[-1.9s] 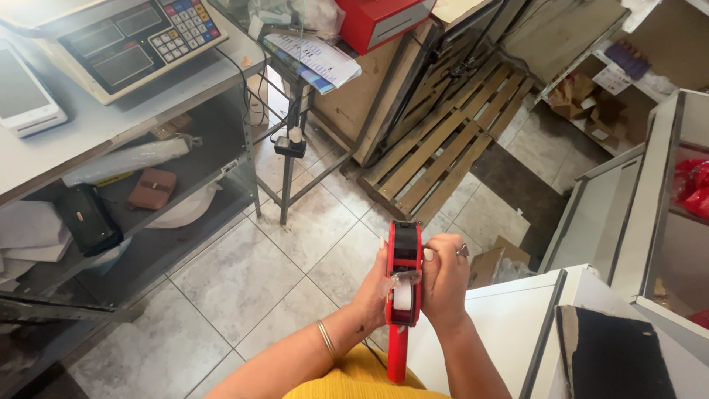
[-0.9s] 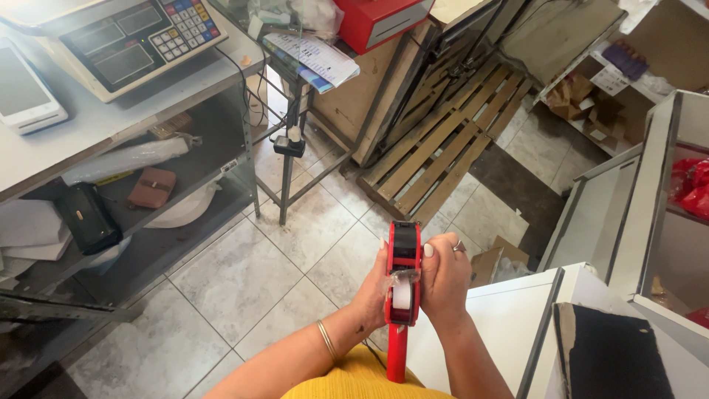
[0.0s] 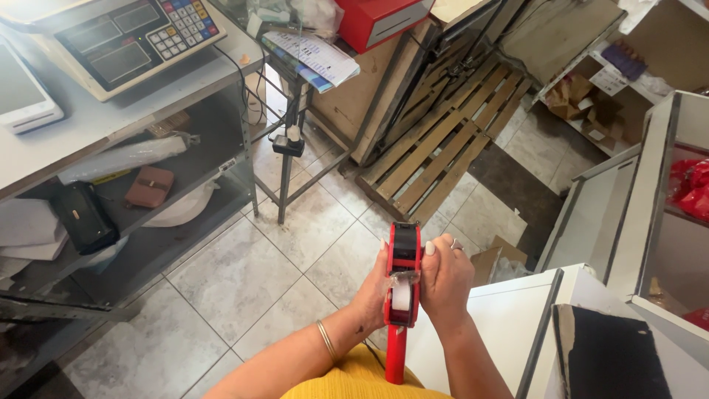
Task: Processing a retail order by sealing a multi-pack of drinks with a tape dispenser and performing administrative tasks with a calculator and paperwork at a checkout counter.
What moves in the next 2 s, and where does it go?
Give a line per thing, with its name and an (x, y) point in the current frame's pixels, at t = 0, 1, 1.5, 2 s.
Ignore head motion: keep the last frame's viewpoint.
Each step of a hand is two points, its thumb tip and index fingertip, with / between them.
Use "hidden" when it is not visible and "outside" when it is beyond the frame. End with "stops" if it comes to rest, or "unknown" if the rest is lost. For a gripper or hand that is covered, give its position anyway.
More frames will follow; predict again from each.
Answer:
right hand: (434, 248)/(432, 265) (431, 247)/(427, 258) (426, 253)/(423, 251) (423, 256)/(420, 251)

